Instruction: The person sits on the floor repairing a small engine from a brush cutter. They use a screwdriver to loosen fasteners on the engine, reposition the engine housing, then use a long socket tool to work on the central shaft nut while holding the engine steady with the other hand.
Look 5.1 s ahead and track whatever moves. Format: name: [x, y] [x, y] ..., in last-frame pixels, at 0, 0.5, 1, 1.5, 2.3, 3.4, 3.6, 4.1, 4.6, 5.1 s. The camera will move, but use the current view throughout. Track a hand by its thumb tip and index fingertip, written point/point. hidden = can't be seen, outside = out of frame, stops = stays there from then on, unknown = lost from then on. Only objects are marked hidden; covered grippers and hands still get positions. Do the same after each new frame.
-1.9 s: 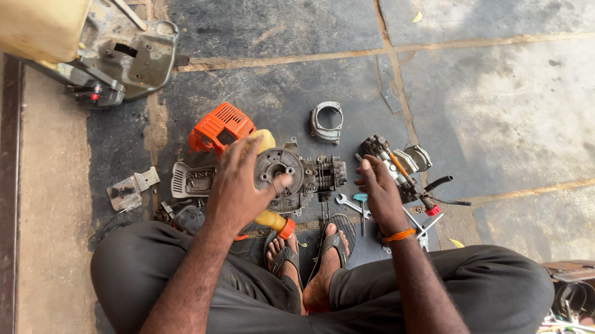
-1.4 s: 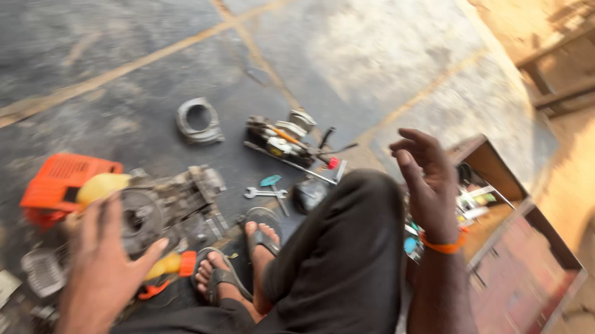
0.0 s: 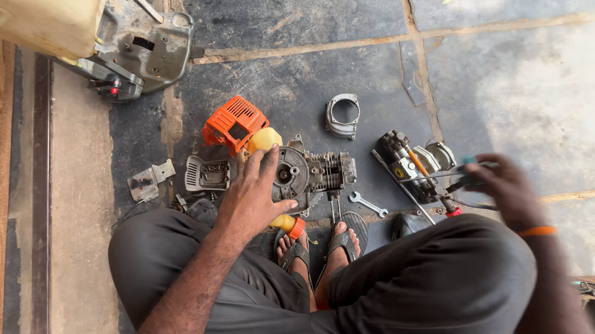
small turquoise T-handle screwdriver: [463, 167] [371, 149] [362, 153] [369, 152] [381, 152] [364, 165] [361, 163] [362, 168] stops
left hand: [294, 208]/[271, 146] [296, 204]/[273, 145] [297, 207]/[274, 147] [301, 205]/[271, 148] [308, 200]/[269, 144] [315, 200]/[269, 151] [311, 201]/[272, 148] [306, 205]/[280, 144] stops
right hand: [473, 166]/[471, 159] [373, 155]/[371, 141] [369, 156]/[362, 140] [346, 182]/[348, 144] [385, 148]/[386, 138] [358, 162]/[368, 151] [352, 162]/[363, 147] [354, 169]/[364, 155] [355, 170]/[357, 163] [354, 171]/[367, 162]

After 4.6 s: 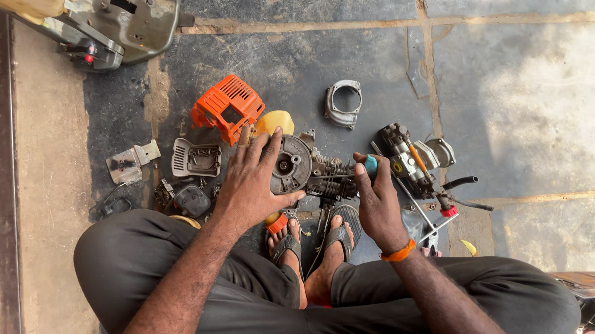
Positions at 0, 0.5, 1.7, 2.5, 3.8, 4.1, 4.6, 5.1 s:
small engine with flywheel and yellow tank: [286, 166] [286, 166] [288, 166] [286, 165] [262, 170] [264, 170] [270, 168] [276, 168]
small turquoise T-handle screwdriver: [364, 169] [363, 163] [362, 159] [359, 173] [350, 174] [344, 170] [362, 175] [353, 187]
left hand: [299, 196]/[275, 129] [301, 196]/[276, 130] [294, 201]/[280, 131] [289, 200]/[278, 131] [263, 209]/[254, 133] [267, 209]/[256, 133] [272, 206]/[262, 133] [279, 204]/[268, 133]
right hand: [359, 165]/[359, 157] [356, 166]/[369, 157] [359, 160]/[355, 156] [347, 175]/[353, 165] [346, 176]/[350, 162] [340, 171]/[344, 161] [359, 172]/[357, 157] [346, 185]/[351, 166]

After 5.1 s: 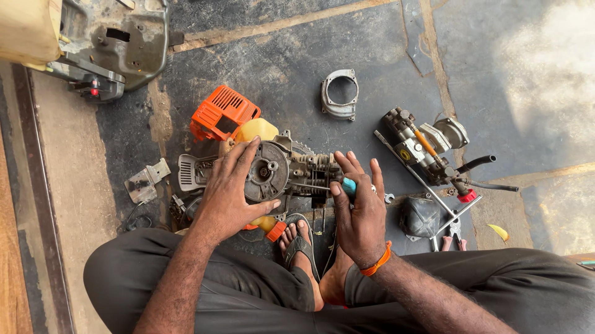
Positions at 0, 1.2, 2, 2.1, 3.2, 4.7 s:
small turquoise T-handle screwdriver: [342, 186] [335, 158] [334, 151] [338, 160] [341, 159] [343, 150]
left hand: [277, 209]/[255, 139] [297, 200]/[249, 147] [307, 193]/[256, 139] [309, 196]/[256, 137] [307, 191]/[258, 134] unknown
right hand: [334, 185]/[338, 164] [333, 154]/[335, 134] [333, 151]/[333, 128] [344, 152]/[337, 123] [351, 192]/[347, 130] [540, 302]/[557, 300]

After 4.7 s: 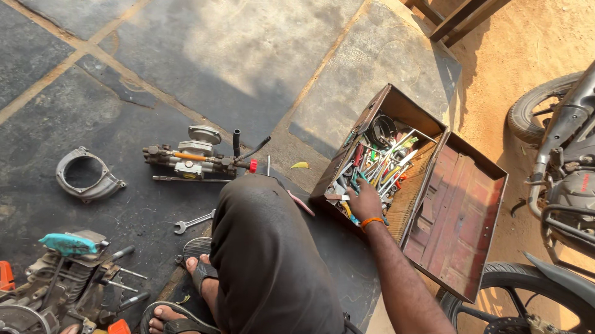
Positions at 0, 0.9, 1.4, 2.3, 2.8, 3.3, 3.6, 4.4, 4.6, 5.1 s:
small engine with flywheel and yellow tank: hidden [33, 315] [37, 299] [47, 290] [40, 293] [43, 295] [47, 285] [37, 267] [38, 266] [43, 265]
long T-handle socket wrench with dark teal grip: [358, 181] hidden hidden outside outside outside outside outside outside outside

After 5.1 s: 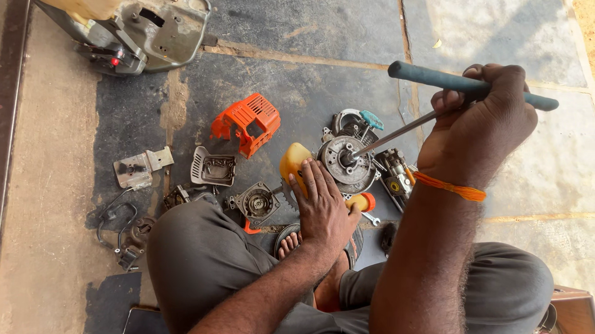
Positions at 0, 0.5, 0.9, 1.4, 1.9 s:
long T-handle socket wrench with dark teal grip: [428, 118] [417, 120] [424, 119] [414, 108] [408, 111]
right hand: [500, 68]/[484, 77] [491, 70]/[471, 85] [495, 65]/[477, 74] [479, 55]/[473, 61] [480, 53]/[473, 63]

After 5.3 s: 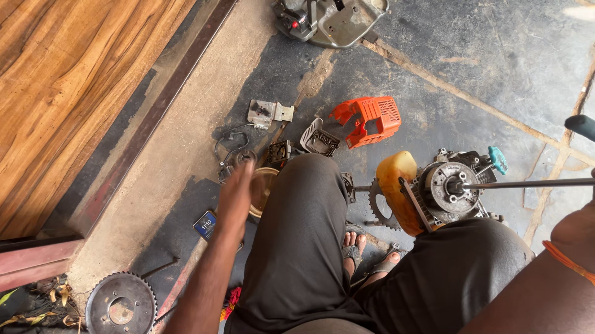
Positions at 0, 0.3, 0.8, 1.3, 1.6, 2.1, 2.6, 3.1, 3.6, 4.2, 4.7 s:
small engine with flywheel and yellow tank: [448, 190] [448, 190] [436, 196] [436, 193] [435, 193] [430, 195] [428, 198] [427, 198] [431, 199] [434, 194] [442, 186]
long T-handle socket wrench with dark teal grip: hidden [559, 181] [566, 192] [563, 193] [561, 189] [559, 190] [561, 200] [560, 191] [560, 186] [568, 171] [573, 169]
left hand: [252, 170]/[263, 181] [406, 125]/[384, 118] [457, 157]/[432, 151] [460, 159]/[442, 159] [457, 160]/[439, 162] [449, 164]/[428, 174] [447, 165]/[429, 174] [446, 160]/[426, 167] [447, 162]/[429, 161] [436, 156]/[416, 147] [443, 157]/[419, 144]

